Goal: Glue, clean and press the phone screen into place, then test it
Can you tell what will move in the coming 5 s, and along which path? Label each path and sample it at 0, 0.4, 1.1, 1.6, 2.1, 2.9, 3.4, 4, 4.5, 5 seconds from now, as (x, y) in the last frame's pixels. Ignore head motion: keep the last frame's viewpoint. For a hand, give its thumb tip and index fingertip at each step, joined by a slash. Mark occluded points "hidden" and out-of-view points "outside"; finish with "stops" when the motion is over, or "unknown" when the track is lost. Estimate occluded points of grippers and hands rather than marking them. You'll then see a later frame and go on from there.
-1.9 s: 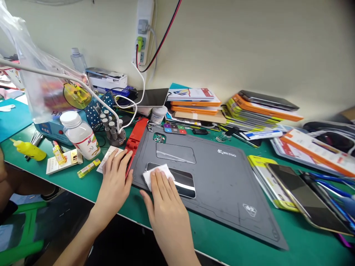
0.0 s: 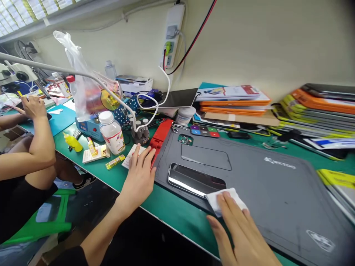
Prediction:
white cleaning cloth: (225, 199) (226, 186) (273, 195) (308, 200) (283, 189) (199, 145) (214, 146) (205, 147) (218, 149) (213, 144)
left hand: (153, 167)/(157, 149) (153, 164)/(157, 147) (152, 162)/(160, 156) (196, 159)/(203, 138) (190, 158)/(196, 138) (188, 158)/(203, 136) (191, 158)/(203, 136) (189, 158)/(201, 140) stops
right hand: (207, 221)/(219, 191) (207, 202)/(219, 179) (283, 199)/(287, 185) (327, 212)/(306, 194) (294, 198)/(297, 183) (201, 139)/(200, 142) (219, 145)/(216, 147) (204, 143)/(203, 146) (217, 146)/(216, 150) (213, 140)/(210, 144)

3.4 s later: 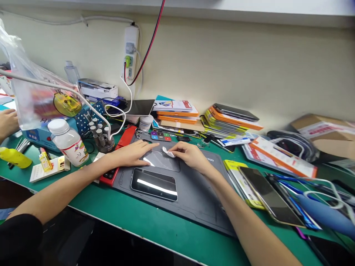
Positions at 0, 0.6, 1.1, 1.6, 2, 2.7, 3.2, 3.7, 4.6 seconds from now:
white cleaning cloth: (168, 152) (162, 154) (170, 155) (166, 151) (167, 153) (163, 152) (211, 169) stops
clear screen glass with black border: (163, 161) (161, 160) (163, 161) (164, 159) (164, 160) (163, 160) (167, 158) (160, 168) (158, 173)
left hand: (151, 164)/(159, 145) (150, 165)/(158, 148) (150, 163)/(158, 147) (151, 162)/(159, 149) (151, 161)/(157, 148) (151, 162)/(158, 147) (148, 158)/(156, 147) (153, 167)/(158, 155) (131, 172)/(150, 152)
right hand: (171, 151)/(170, 153) (160, 151)/(161, 153) (169, 153)/(169, 155) (166, 148)/(165, 151) (165, 151)/(166, 153) (164, 147)/(164, 151) (209, 152)/(206, 147) (179, 185)/(172, 160) (178, 188)/(170, 162)

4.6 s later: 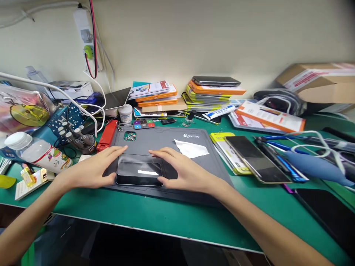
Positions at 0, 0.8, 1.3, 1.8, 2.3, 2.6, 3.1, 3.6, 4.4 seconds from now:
clear screen glass with black border: (139, 166) (141, 172) stops
left hand: (112, 171)/(127, 147) (126, 184)/(128, 162) (125, 185)/(128, 161) (125, 187)/(128, 160) (125, 186)/(128, 164) stops
right hand: (159, 177)/(147, 152) (158, 183)/(149, 152) (158, 185)/(149, 154) (157, 185)/(147, 158) (155, 185)/(147, 160) (156, 186)/(146, 161) (157, 186)/(147, 162) (158, 185)/(148, 163) (157, 171)/(149, 162)

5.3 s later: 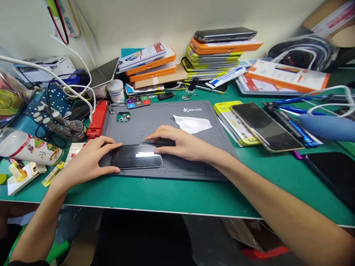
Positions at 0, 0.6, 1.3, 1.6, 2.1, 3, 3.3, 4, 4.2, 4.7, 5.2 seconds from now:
clear screen glass with black border: (137, 155) (138, 155) (138, 155) (138, 155) (138, 155) (137, 154) (137, 157) (136, 157) (135, 156) (132, 152) (132, 145)
black phone with silver edge: (137, 157) (137, 157) (137, 157) (137, 157) (137, 157) (137, 157) (137, 157) (137, 159) (137, 157) (132, 153) (131, 145)
left hand: (121, 169)/(123, 144) (120, 166)/(122, 144) (120, 168)/(123, 143) (121, 168)/(123, 144) (121, 169)/(123, 145) (121, 170)/(123, 144) (121, 170)/(123, 143) (119, 169)/(121, 138) (119, 168)/(122, 138) (118, 167)/(122, 139) (120, 158)/(120, 139)
right hand: (154, 151)/(144, 141) (157, 153)/(145, 143) (158, 161)/(144, 144) (156, 149)/(144, 137) (153, 140)/(144, 140) (154, 166)/(143, 145) (153, 167)/(143, 146) (152, 167)/(142, 146) (148, 167)/(141, 145) (174, 153)/(167, 139) (312, 182)/(308, 162)

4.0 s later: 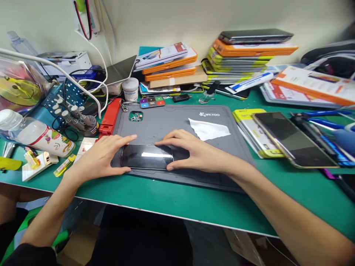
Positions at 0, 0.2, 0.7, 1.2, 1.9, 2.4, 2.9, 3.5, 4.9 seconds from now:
clear screen glass with black border: (148, 157) (147, 155) (144, 151) (144, 144) (154, 118) (156, 118) (155, 121) (154, 123) hidden
black phone with silver edge: (148, 158) (147, 156) (143, 152) (143, 144) (153, 119) (155, 119) (155, 122) (155, 124) hidden
black smartphone with working display: (347, 188) (347, 188) (347, 188) (347, 188) (347, 188) (347, 188) outside outside (158, 112)
left hand: (129, 167)/(135, 136) (130, 166)/(135, 136) (128, 164)/(135, 137) (132, 155)/(132, 137) (144, 127)/(142, 114) (146, 128)/(145, 113) (144, 130)/(147, 112) (143, 132)/(147, 114) (163, 149)/(158, 107)
right hand: (165, 168)/(154, 146) (160, 168)/(153, 144) (189, 156)/(183, 141) (350, 205)/(346, 182) (302, 152)/(302, 136) (287, 144)/(329, 127) outside outside (177, 111)/(163, 102)

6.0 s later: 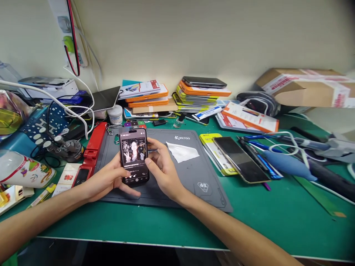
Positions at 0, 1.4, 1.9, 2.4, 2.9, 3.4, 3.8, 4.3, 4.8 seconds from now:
left hand: (132, 174)/(136, 147) (125, 167)/(129, 138) (127, 173)/(129, 139) (129, 166)/(129, 139) (128, 169)/(130, 140) (129, 165)/(131, 142) (134, 169)/(130, 142) (136, 174)/(131, 143) (131, 169)/(130, 141)
right hand: (147, 158)/(148, 140) (138, 163)/(143, 137) (137, 165)/(144, 138) (141, 160)/(146, 138) (141, 159)/(149, 134) (140, 161)/(148, 135) (140, 163)/(148, 136) (144, 160)/(149, 135) (142, 161)/(145, 136)

